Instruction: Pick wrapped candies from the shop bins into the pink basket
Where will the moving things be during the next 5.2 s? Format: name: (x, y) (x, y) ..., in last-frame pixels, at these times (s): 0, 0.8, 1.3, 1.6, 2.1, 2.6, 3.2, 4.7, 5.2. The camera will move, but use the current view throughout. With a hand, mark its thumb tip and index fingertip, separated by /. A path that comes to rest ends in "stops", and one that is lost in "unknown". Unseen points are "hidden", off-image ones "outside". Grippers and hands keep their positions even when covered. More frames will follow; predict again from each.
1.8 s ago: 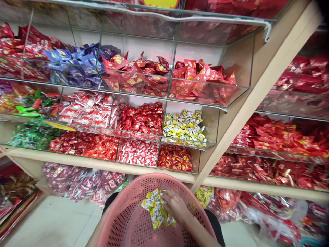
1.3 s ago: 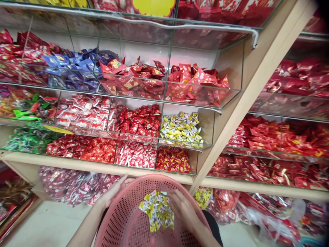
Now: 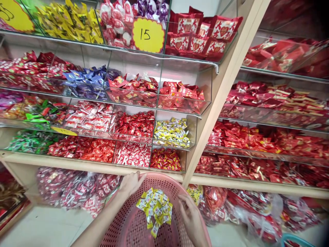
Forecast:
pink perforated plastic basket: (153, 218) (148, 207) (146, 195) (148, 196) (147, 198) (147, 199) (147, 209) (146, 202) (146, 201)
yellow and white wrapped candy: hidden hidden hidden hidden hidden (164, 131) (154, 151) hidden hidden
left hand: (146, 174)/(139, 178) (142, 171)/(134, 178) (142, 170)/(134, 177) (142, 169)/(134, 177) (141, 170)/(134, 177) (140, 171)/(133, 178) (141, 171)/(133, 178) (139, 171)/(133, 179) (138, 172)/(132, 179)
right hand: (180, 203)/(176, 199) (173, 196)/(170, 194) (172, 188)/(169, 187) (174, 144)/(171, 142) (161, 134)/(164, 134) (165, 131)/(164, 134) (161, 154)/(159, 155) (165, 141)/(165, 143) (162, 134)/(167, 135)

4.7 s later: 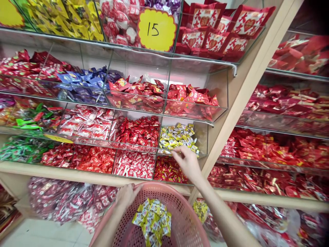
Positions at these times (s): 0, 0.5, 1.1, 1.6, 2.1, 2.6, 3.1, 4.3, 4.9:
pink perforated plastic basket: (150, 222) (150, 221) (151, 228) (152, 234) (152, 234) (152, 230) (150, 224) (152, 230) (151, 235)
yellow and white wrapped candy: hidden hidden (170, 140) (176, 141) (157, 201) (157, 203) hidden hidden hidden
yellow and white wrapped candy: hidden hidden hidden hidden hidden hidden hidden (171, 136) (164, 211)
right hand: (174, 153)/(173, 155) (169, 142)/(174, 143) (173, 142)/(175, 144) (177, 146)/(178, 145) (159, 203)/(158, 200) (157, 201)/(156, 198) (168, 146)/(167, 145) (173, 137)/(174, 139) (165, 210)/(163, 209)

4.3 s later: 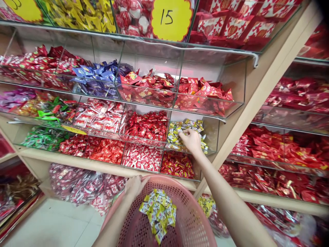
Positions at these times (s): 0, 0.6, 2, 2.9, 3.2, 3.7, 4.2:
yellow and white wrapped candy: (179, 131) (170, 203) hidden hidden hidden hidden hidden
yellow and white wrapped candy: hidden hidden hidden (171, 138) (172, 137) (173, 155) (167, 195)
right hand: (181, 132)/(182, 135) (171, 201)/(169, 201) (175, 137)/(175, 136) (172, 139)/(175, 140) (174, 137)/(176, 139) (178, 159)/(178, 159) (172, 195)/(171, 196)

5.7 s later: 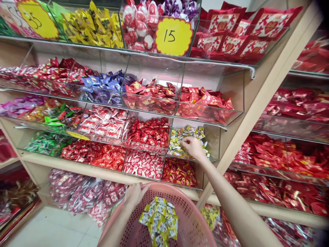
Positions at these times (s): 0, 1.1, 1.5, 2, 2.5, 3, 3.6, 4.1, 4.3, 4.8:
pink perforated plastic basket: (158, 222) (158, 225) (160, 231) (159, 234) (159, 234) (158, 228) (158, 225) (159, 227) (158, 228) (160, 234)
yellow and white wrapped candy: hidden (181, 144) (194, 139) (166, 197) (168, 202) hidden hidden hidden hidden hidden
yellow and white wrapped candy: hidden hidden hidden hidden hidden hidden hidden (185, 148) (187, 146) (198, 144)
right hand: (181, 142)/(181, 145) (182, 144)/(184, 149) (193, 138)/(192, 143) (172, 195)/(173, 203) (173, 201)/(177, 208) (174, 190)/(177, 202) (184, 145)/(185, 147) (186, 148)/(187, 152) (188, 145)/(189, 149) (199, 143)/(198, 146)

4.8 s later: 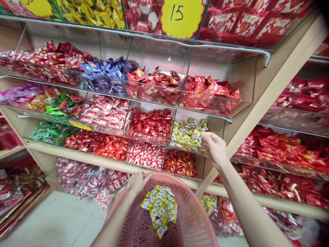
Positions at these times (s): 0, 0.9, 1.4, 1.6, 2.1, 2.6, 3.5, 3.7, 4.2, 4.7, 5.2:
pink perforated plastic basket: (160, 217) (159, 220) (159, 216) (159, 212) (159, 208) (159, 212) (161, 219) (160, 220) (160, 218) (159, 218) (160, 213)
yellow and white wrapped candy: (201, 136) (165, 200) hidden hidden hidden hidden hidden hidden hidden hidden hidden
yellow and white wrapped candy: hidden hidden hidden hidden hidden (186, 138) (181, 157) (166, 187) (163, 196) hidden hidden
right hand: (202, 135)/(201, 137) (168, 202)/(171, 206) (167, 192)/(170, 198) (174, 168)/(173, 173) (186, 135)/(186, 136) (188, 138)/(188, 140) (188, 156)/(186, 156) (169, 183)/(169, 186) (167, 199)/(166, 202) (164, 196)/(163, 197) (185, 140)/(183, 141)

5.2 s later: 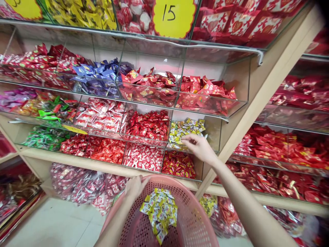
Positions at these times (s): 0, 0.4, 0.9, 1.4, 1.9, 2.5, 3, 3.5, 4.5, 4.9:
pink perforated plastic basket: (159, 218) (159, 214) (159, 214) (158, 215) (159, 219) (159, 226) (161, 226) (160, 225) (159, 217) (159, 217)
yellow and white wrapped candy: hidden hidden hidden (186, 134) (192, 138) (165, 198) (157, 209) hidden hidden hidden
right hand: (183, 142)/(181, 142) (187, 139)/(183, 135) (187, 141)/(183, 136) (188, 141)/(185, 137) (196, 140)/(193, 136) (170, 204)/(167, 198) (159, 215)/(157, 208) (156, 214)/(155, 209) (181, 137)/(181, 134) (181, 139)/(182, 136)

